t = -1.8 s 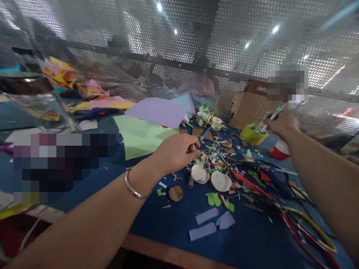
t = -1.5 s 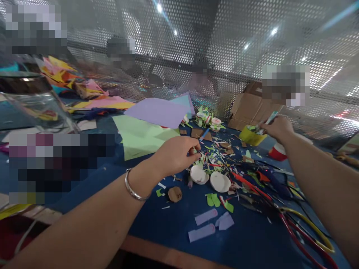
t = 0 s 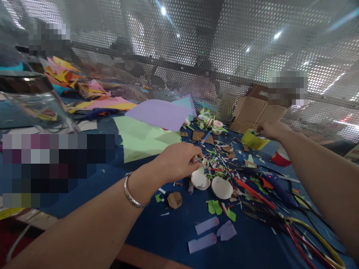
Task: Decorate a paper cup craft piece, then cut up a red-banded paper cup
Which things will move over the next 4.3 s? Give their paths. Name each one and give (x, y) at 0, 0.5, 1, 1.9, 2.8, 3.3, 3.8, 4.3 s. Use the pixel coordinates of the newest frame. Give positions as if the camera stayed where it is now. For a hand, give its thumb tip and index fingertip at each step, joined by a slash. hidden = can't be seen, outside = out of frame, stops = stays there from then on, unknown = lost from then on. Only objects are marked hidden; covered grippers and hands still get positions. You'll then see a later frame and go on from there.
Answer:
blue pen: (206, 137) (206, 137) (206, 137) (206, 137) (233, 121) (256, 130) stops
left hand: (200, 164)/(199, 161) (201, 165)/(200, 161) (202, 165)/(201, 161) (202, 162)/(201, 159) (198, 153)/(199, 151) (191, 148)/(192, 150) (195, 157)/(190, 160) (208, 194)/(208, 199)

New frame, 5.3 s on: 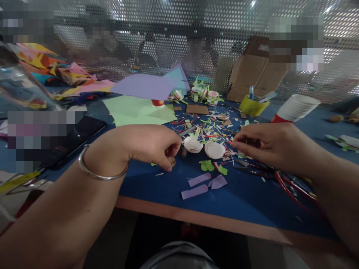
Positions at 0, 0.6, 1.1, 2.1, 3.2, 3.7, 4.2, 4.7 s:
brown cardboard disc: (172, 161) (188, 146) (203, 132) (196, 111) (217, 117) (202, 119) (201, 112) (202, 114)
blue hot glue gun: (270, 143) (270, 143) (270, 143) hidden (264, 103) (267, 100) (273, 96) (259, 107)
left hand: (168, 166)/(171, 159) (190, 143)/(189, 142) (204, 133)/(205, 130) (198, 114)/(197, 113) (217, 117)/(211, 118) (202, 119)/(200, 117) (200, 113)/(197, 115) (202, 116)/(201, 115)
right hand: (234, 145)/(235, 148) (211, 177)/(208, 177) (210, 176)/(209, 176) unknown

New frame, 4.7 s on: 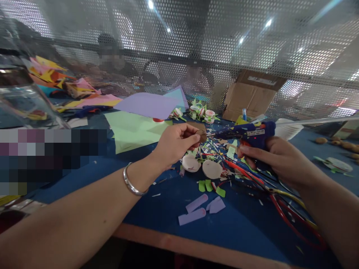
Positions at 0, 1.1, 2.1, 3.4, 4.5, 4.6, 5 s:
brown cardboard disc: (201, 134) (202, 141) (201, 143) (201, 137) (204, 141) (204, 141) (206, 146)
blue hot glue gun: (252, 132) (247, 139) (246, 140) (253, 156) (253, 156) (253, 156) hidden
purple paper strip: (197, 203) (197, 203) (197, 203) (197, 203) (196, 198) (199, 184) (219, 151)
left hand: (202, 137)/(200, 136) (202, 141)/(202, 141) (200, 143)/(201, 144) (198, 137)/(198, 138) (203, 142)/(201, 141) (203, 143)/(201, 141) (206, 145)/(204, 145)
right hand: (239, 149)/(249, 165) (238, 151)/(269, 165) (237, 152)/(264, 164) (240, 150)/(245, 153) (212, 197)/(212, 200) (214, 187)/(216, 190) (224, 158)/(228, 156)

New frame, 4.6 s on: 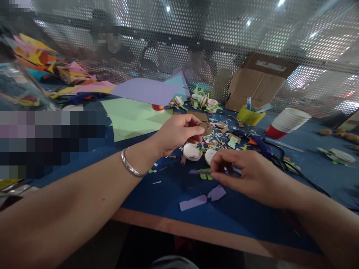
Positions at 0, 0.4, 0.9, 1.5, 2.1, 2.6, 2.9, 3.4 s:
brown cardboard disc: (206, 129) (208, 134) (212, 136) (216, 136) (221, 144) (214, 142) (216, 142) (218, 148)
purple paper strip: (200, 172) (221, 139) (221, 144) (222, 142) (225, 144) (230, 139) (234, 137) (230, 139)
left hand: (204, 130)/(202, 129) (208, 133)/(206, 133) (216, 140)/(210, 138) (219, 140)/(213, 140) (225, 150)/(217, 149) (222, 143)/(215, 140) (224, 140)/(214, 139) (221, 147)/(219, 148)
right hand: (215, 175)/(217, 178) (227, 146)/(230, 144) (224, 147)/(229, 147) (221, 145)/(223, 145) (223, 149)/(225, 153) (223, 145)/(226, 141) (225, 148)/(225, 137) (225, 150)/(225, 149)

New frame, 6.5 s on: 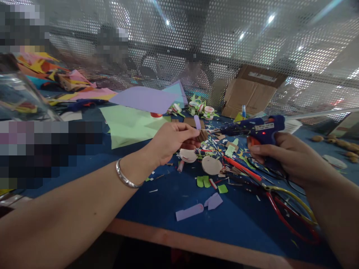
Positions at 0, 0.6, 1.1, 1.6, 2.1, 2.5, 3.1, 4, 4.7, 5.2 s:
blue hot glue gun: (259, 129) (253, 136) stops
right hand: (245, 147)/(264, 160) (241, 151)/(246, 159) (243, 153)/(253, 162) (246, 152)/(260, 163) (247, 152)/(261, 163) (246, 152)/(257, 160) (246, 153)/(259, 162) (246, 152)/(260, 161) (240, 152)/(250, 162) (240, 151)/(256, 164)

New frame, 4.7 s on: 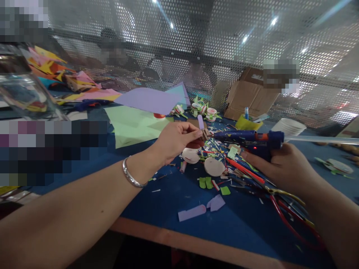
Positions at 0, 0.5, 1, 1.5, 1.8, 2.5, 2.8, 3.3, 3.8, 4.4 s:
brown cardboard disc: (206, 134) (207, 135) (207, 135) (207, 131) (207, 132) (209, 132) (208, 133) (209, 134) (217, 140) (218, 141)
blue hot glue gun: (257, 140) (256, 140) (256, 140) (260, 133) (259, 134) (264, 153) (264, 157) (264, 157) hidden hidden
purple paper strip: (201, 122) (202, 122) (202, 123) (202, 118) (201, 118) (203, 120) (202, 119) (203, 120) (208, 129) (209, 129)
purple paper strip: (218, 204) (218, 204) (218, 204) (218, 204) (218, 204) (218, 204) (218, 204) (219, 205) (228, 163) (228, 154)
left hand: (203, 133)/(202, 136) (205, 134)/(204, 137) (204, 133)/(203, 136) (206, 130)/(203, 133) (205, 129)/(203, 133) (206, 132)/(204, 135) (206, 131)/(204, 134) (207, 132)/(205, 136) (214, 138)/(210, 142) (215, 139)/(211, 144)
right hand: (243, 153)/(253, 163) (244, 153)/(259, 166) (244, 152)/(257, 163) (245, 147)/(259, 158) (250, 142)/(262, 157) (261, 144)/(274, 151) (225, 182)/(225, 182) (224, 204)/(222, 209) (226, 160)/(227, 160) (235, 159)/(228, 160)

